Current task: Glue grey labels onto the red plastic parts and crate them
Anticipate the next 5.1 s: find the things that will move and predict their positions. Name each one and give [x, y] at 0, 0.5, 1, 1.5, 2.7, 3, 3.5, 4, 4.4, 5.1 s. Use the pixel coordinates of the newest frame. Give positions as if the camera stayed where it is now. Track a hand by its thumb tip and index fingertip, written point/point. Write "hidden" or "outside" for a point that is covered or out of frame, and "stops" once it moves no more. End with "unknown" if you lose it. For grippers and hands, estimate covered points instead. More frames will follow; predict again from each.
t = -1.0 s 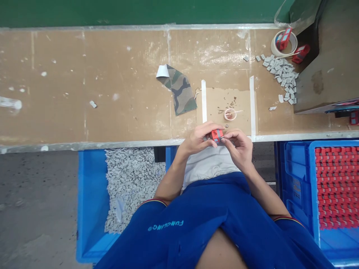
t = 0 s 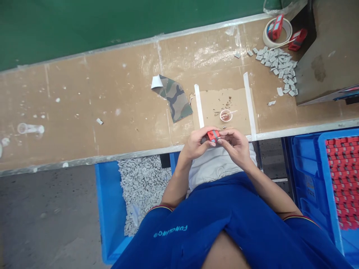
left hand: [217, 145]/[219, 132] [216, 144]/[220, 130] [216, 142]/[218, 132] [214, 141]/[218, 132] [216, 137]/[218, 131] [216, 136]/[219, 132] [214, 142]/[217, 127] stops

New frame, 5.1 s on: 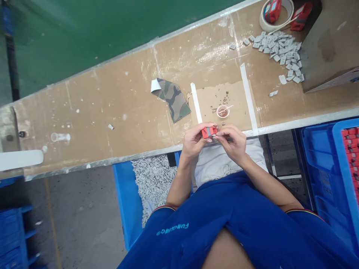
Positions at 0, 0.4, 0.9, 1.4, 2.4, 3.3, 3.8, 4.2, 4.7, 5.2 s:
red plastic toy car body: [209, 132] [210, 131] [210, 131] [224, 165] [229, 158] [231, 146] [227, 146] [228, 147] [229, 148] [228, 144]
left hand: [213, 140]/[214, 126] [214, 141]/[214, 126] [213, 137]/[214, 125] [220, 169]/[224, 158] [223, 161]/[227, 160] [224, 149]/[228, 148] [224, 148]/[225, 150] [227, 147]/[221, 148] [227, 148]/[223, 148] [230, 148]/[229, 148]
right hand: [215, 137]/[216, 138] [214, 136]/[216, 137] [215, 136]/[217, 140] [220, 174]/[215, 155] [227, 159]/[224, 152] [228, 148]/[227, 143] [226, 148]/[225, 145] [225, 148]/[225, 145] [225, 149]/[226, 147] [225, 148]/[226, 142]

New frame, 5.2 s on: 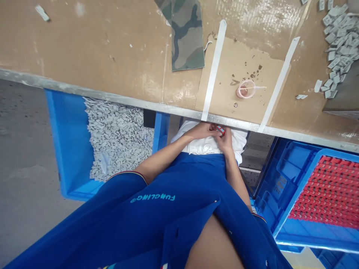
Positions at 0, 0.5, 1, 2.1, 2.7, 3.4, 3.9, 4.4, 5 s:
red plastic toy car body: [220, 130] [222, 131] [222, 132] [223, 131] [220, 133] [218, 131] [212, 131] stops
left hand: [221, 135]/[219, 134] [222, 133]/[221, 132] [221, 129]/[219, 133] [217, 130]/[218, 131] [215, 132]/[217, 133] [213, 131]/[214, 132] [210, 130]/[212, 131] [209, 130]/[211, 131] [209, 129]/[208, 132]
right hand: [214, 132]/[218, 126] [215, 131]/[219, 128] [215, 132]/[219, 129] [215, 130]/[218, 129] [215, 134]/[217, 131] [213, 133]/[213, 130] [207, 133]/[210, 126] stops

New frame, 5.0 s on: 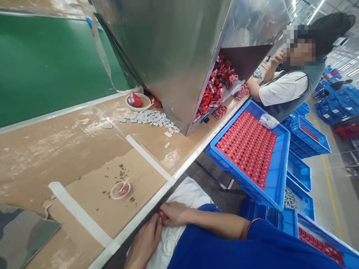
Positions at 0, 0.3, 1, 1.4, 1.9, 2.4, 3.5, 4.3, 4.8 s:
red plastic toy car body: [163, 215] [164, 215] [169, 212] [168, 217] [166, 216] [169, 211] [170, 208] [169, 205] [172, 203]
left hand: [157, 221]/[161, 223] [158, 220]/[162, 219] [165, 220]/[169, 215] [164, 223]/[169, 220] [167, 221]/[160, 232] [165, 216]/[168, 216] [163, 210]/[169, 214] [162, 205]/[168, 207] [164, 203]/[170, 206]
right hand: [161, 225]/[159, 215] [163, 222]/[162, 218] [170, 219]/[161, 216] [165, 222]/[157, 221] [166, 223]/[157, 215] [165, 223]/[157, 215] [165, 218]/[162, 212] [165, 213]/[167, 209] [167, 210]/[168, 207]

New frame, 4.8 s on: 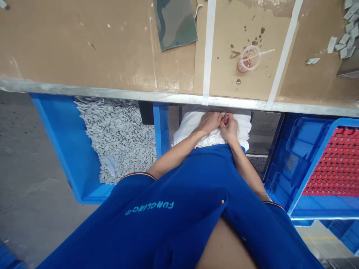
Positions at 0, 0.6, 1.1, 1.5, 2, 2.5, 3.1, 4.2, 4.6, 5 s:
red plastic toy car body: [225, 120] [225, 118] [224, 118] [225, 117] [225, 119] [225, 118] [219, 138] [208, 169] [204, 170] [204, 169]
left hand: [223, 113]/[220, 119] [226, 118]/[221, 122] [222, 110]/[221, 119] [222, 111]/[221, 120] [223, 111]/[220, 121] [229, 125]/[230, 116] [221, 149]/[225, 138] [210, 175]/[207, 172] [206, 177]/[205, 173] [204, 178]/[203, 172]

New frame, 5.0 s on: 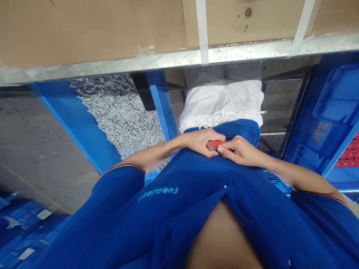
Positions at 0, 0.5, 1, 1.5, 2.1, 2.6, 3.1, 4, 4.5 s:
left hand: [215, 155]/[213, 149] [219, 168]/[225, 152] [217, 163]/[226, 158] [212, 154]/[216, 155] [212, 156]/[216, 155] [214, 164]/[224, 155] [215, 160]/[224, 157] [209, 157]/[213, 156] [217, 171]/[219, 148]
right hand: [217, 151]/[232, 157] [211, 150]/[227, 158] [215, 151]/[225, 160] [214, 150]/[230, 160] [214, 150]/[232, 159] [212, 151]/[230, 161] [212, 151]/[227, 161] [211, 154]/[234, 157] [211, 158]/[236, 157]

